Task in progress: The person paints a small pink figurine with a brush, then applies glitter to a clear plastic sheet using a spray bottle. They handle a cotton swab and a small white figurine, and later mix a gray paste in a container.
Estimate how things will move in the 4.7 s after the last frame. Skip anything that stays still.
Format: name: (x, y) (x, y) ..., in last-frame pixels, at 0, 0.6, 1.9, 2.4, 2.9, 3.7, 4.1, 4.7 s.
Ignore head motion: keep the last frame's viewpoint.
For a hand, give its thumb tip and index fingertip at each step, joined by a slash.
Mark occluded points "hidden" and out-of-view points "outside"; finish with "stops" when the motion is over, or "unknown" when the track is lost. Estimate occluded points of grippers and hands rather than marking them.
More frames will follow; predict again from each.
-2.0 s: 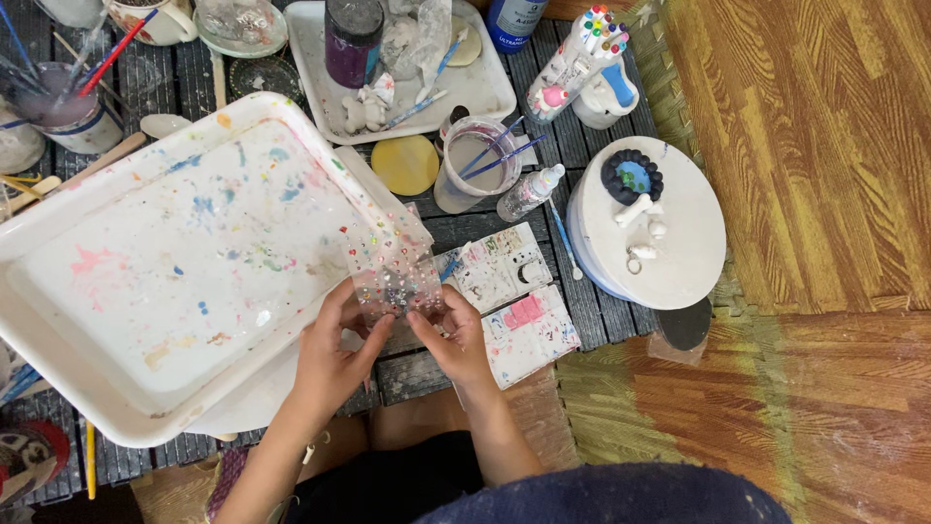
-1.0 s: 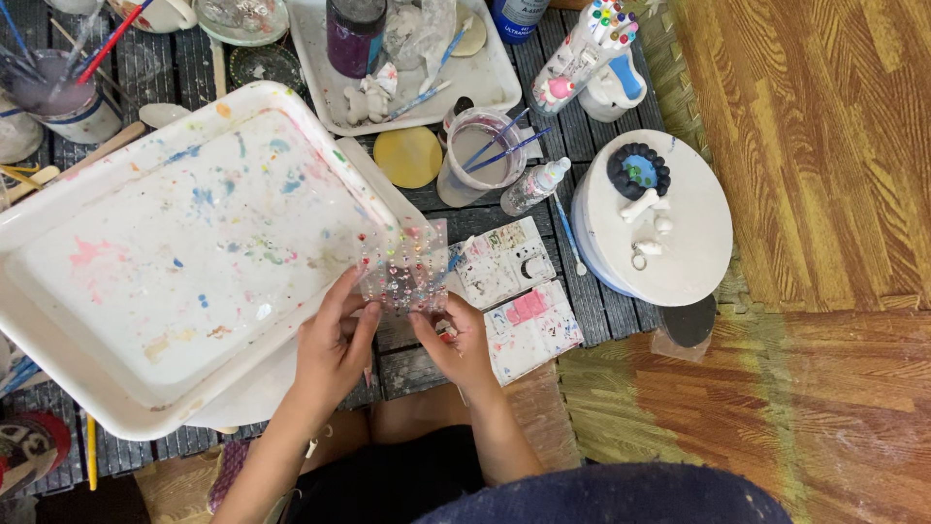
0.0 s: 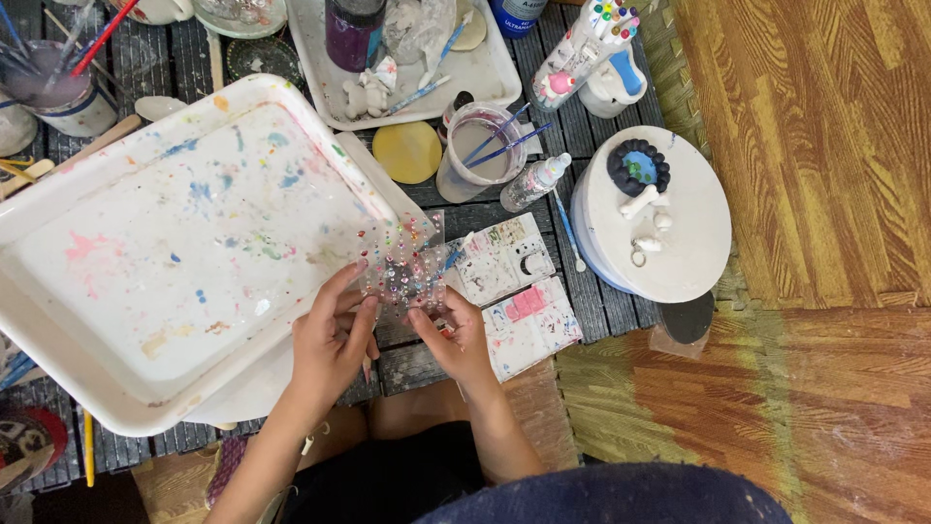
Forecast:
clear plastic sheet with colorful gems: (403, 265) (419, 279) (287, 268) (293, 274) (294, 276) (295, 285) (301, 290) (318, 276)
small clear spray bottle: (534, 182) (534, 182) (565, 244) (375, 302) (379, 298) (367, 288) (370, 289) (389, 290)
left hand: (374, 307)/(358, 264) (383, 313)/(382, 291) (245, 288)/(252, 251) (251, 287)/(265, 260) (261, 284)/(273, 249) (298, 297)/(289, 276) (291, 300)/(291, 273) (236, 285)/(275, 268)
right hand: (413, 312)/(410, 300) (433, 285)/(436, 267) (523, 241)/(576, 220) (351, 307)/(312, 289) (355, 296)/(327, 283) (322, 305)/(344, 242) (323, 303)/(346, 245) (345, 288)/(368, 239)

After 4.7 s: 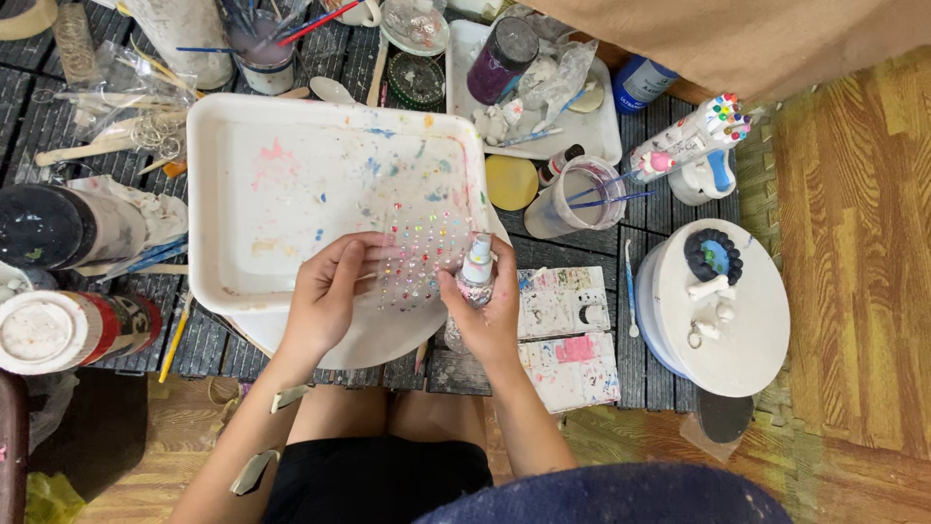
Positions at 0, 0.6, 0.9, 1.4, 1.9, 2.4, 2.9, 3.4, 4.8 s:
clear plastic sheet with colorful gems: (422, 259) (518, 258) (560, 265) (517, 273) (518, 267) (623, 266) (660, 136) (634, 155) (593, 169)
small clear spray bottle: (470, 291) (553, 301) (596, 310) (555, 318) (556, 319) (649, 323) (661, 405) (642, 396) (624, 395)
left hand: (356, 246)/(386, 242) (404, 283)/(434, 263) (452, 314)/(456, 302) (486, 325)/(485, 269) (483, 312)/(483, 269) (577, 258)/(590, 238) (633, 140)/(641, 130) (612, 146)/(607, 142) (582, 154)/(589, 155)
right hand: (443, 276)/(473, 240) (529, 284)/(556, 266) (573, 291)/(604, 272) (531, 305)/(557, 278) (530, 305)/(558, 282) (630, 300)/(663, 283) (660, 377)/(680, 366) (636, 374)/(656, 361) (610, 382)/(628, 365)

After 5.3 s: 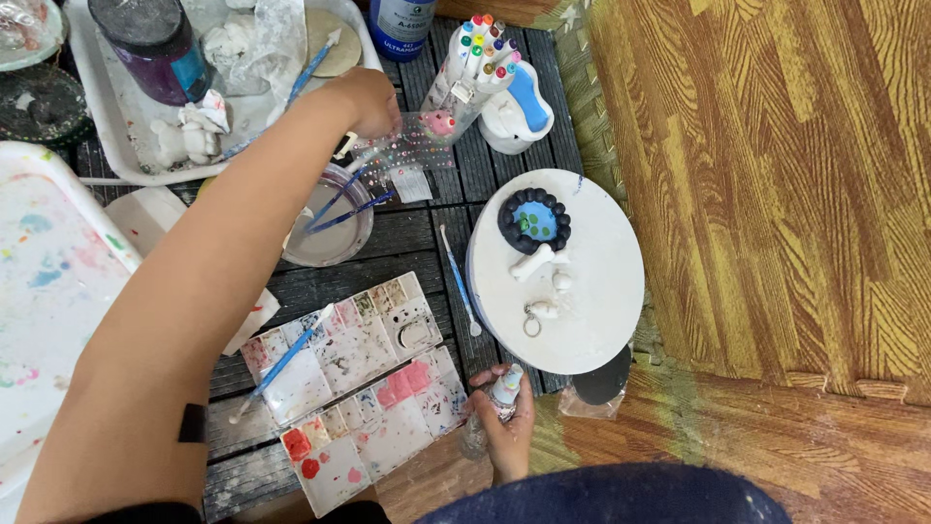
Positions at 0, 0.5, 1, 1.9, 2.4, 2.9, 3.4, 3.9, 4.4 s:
clear plastic sheet with colorful gems: (407, 146) (407, 154) (414, 150) (432, 157) (438, 155) (432, 165) (438, 165) (440, 151) (440, 150)
left hand: (379, 128)/(394, 131) (389, 138)/(396, 131) (403, 128)/(406, 126) (412, 143)/(414, 134) (416, 145)/(416, 139) (421, 156)/(417, 145) (423, 158)/(420, 152) (415, 147)/(409, 140) (413, 149)/(404, 149)

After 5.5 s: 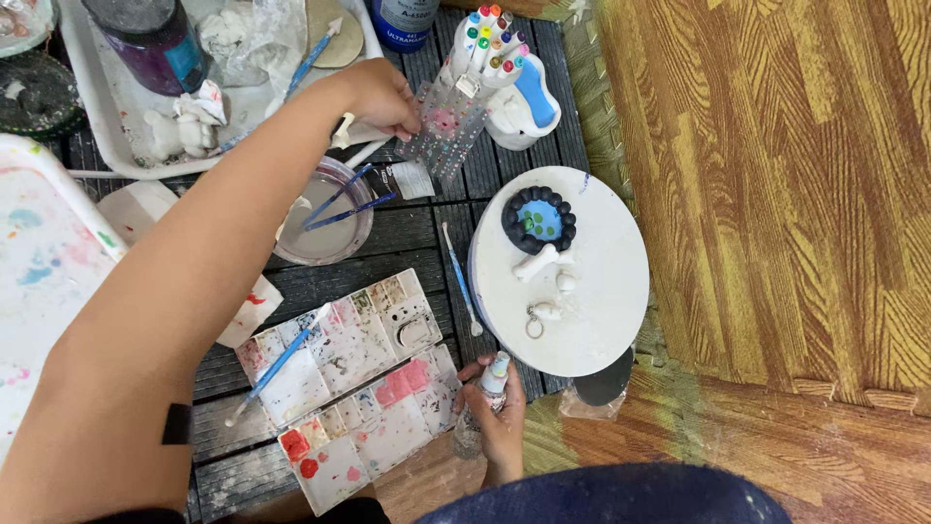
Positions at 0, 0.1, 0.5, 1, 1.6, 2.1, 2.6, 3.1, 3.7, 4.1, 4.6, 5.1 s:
clear plastic sheet with colorful gems: (442, 132) (441, 132) (440, 125) (434, 125) (437, 137) (433, 152) (432, 156) (435, 146) (428, 145) (420, 142) (425, 135) (300, 1)
small clear spray bottle: (484, 402) (484, 402) (485, 402) (481, 402) (479, 401) (478, 401) (477, 402) (479, 399) (478, 401) (479, 400) (481, 400) (465, 407)
left hand: (412, 130)/(410, 127) (410, 134)/(405, 134) (410, 130)/(405, 127) (405, 130)/(401, 128) (405, 140)/(400, 136) (402, 149)/(396, 148) (401, 150)/(395, 150) (399, 148)/(395, 143) (393, 151)/(385, 148) (386, 145)/(381, 143) (388, 140)/(381, 138) (235, 33)/(228, 26)
right hand: (467, 389)/(480, 360) (468, 387)/(480, 361) (469, 389)/(482, 361) (463, 390)/(476, 362) (463, 389)/(475, 361) (459, 389)/(472, 360) (459, 391)/(472, 361) (461, 386)/(474, 358) (462, 389)/(474, 360) (463, 389)/(477, 359) (463, 389)/(477, 361) (443, 401)/(458, 371)

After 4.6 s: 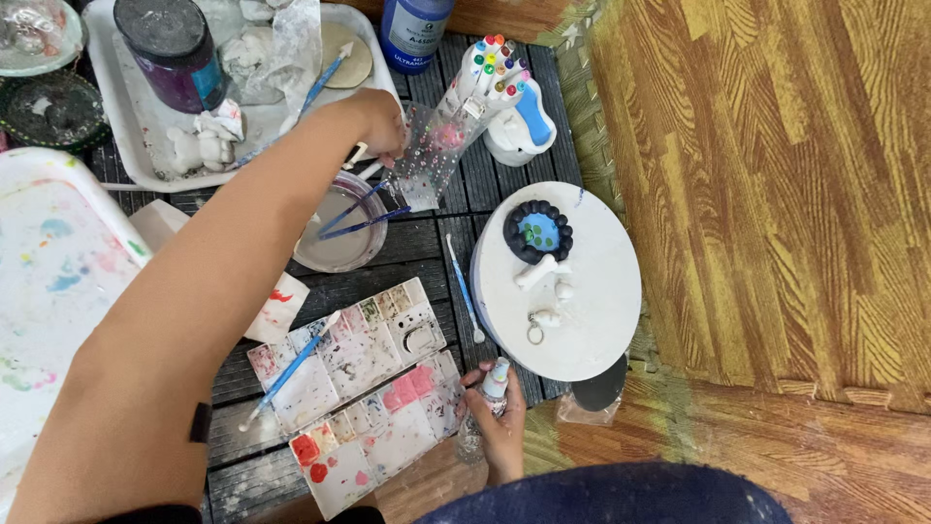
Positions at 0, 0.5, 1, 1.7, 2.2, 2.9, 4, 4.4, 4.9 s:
clear plastic sheet with colorful gems: (426, 154) (312, 32) (11, 199) outside stops
small clear spray bottle: (486, 405) (471, 409) (375, 450) (319, 464) (216, 508) outside outside stops
left hand: (394, 158)/(388, 156) (261, 60)/(254, 53) outside outside outside outside outside outside outside
right hand: (468, 394)/(481, 367) (450, 404)/(464, 375) (343, 452)/(359, 414) (287, 456)/(306, 423) (174, 522)/(209, 502) outside outside outside outside

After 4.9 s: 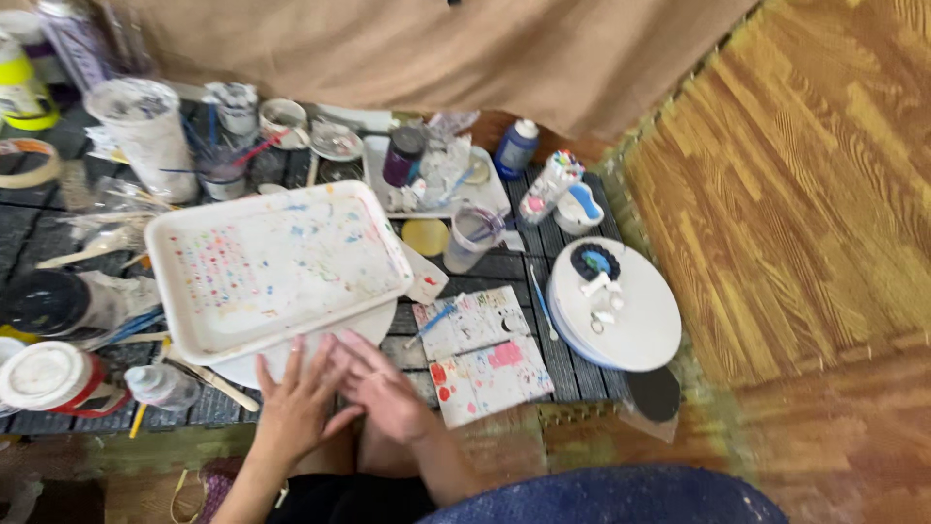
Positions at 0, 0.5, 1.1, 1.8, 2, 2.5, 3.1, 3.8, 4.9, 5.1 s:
blue sculpting tool with white tips: (435, 320) (435, 320) (442, 307) (389, 390) (417, 360) (418, 346) (409, 352) stops
blue sculpting tool with white tips: (543, 301) (543, 301) (543, 301) (543, 301) (543, 301) (549, 295) (547, 308) (374, 393) (384, 393) (376, 408)
left hand: (361, 407)/(347, 351) (316, 410)/(314, 381) (312, 405)/(311, 379) (387, 385)/(408, 391) (412, 373)/(414, 366) (424, 351)/(418, 332) (413, 386)/(409, 345) (372, 364)/(389, 354) (394, 385)/(405, 365) (380, 379)/(406, 372)
right hand: (379, 372)/(351, 331) (544, 365)/(548, 355) (447, 331)/(439, 315) (398, 412)/(395, 405) (511, 342)/(526, 331) (557, 331)/(561, 325) (554, 337)/(561, 342) (411, 392)/(415, 379) (413, 365)/(415, 358) (434, 359)/(429, 363)

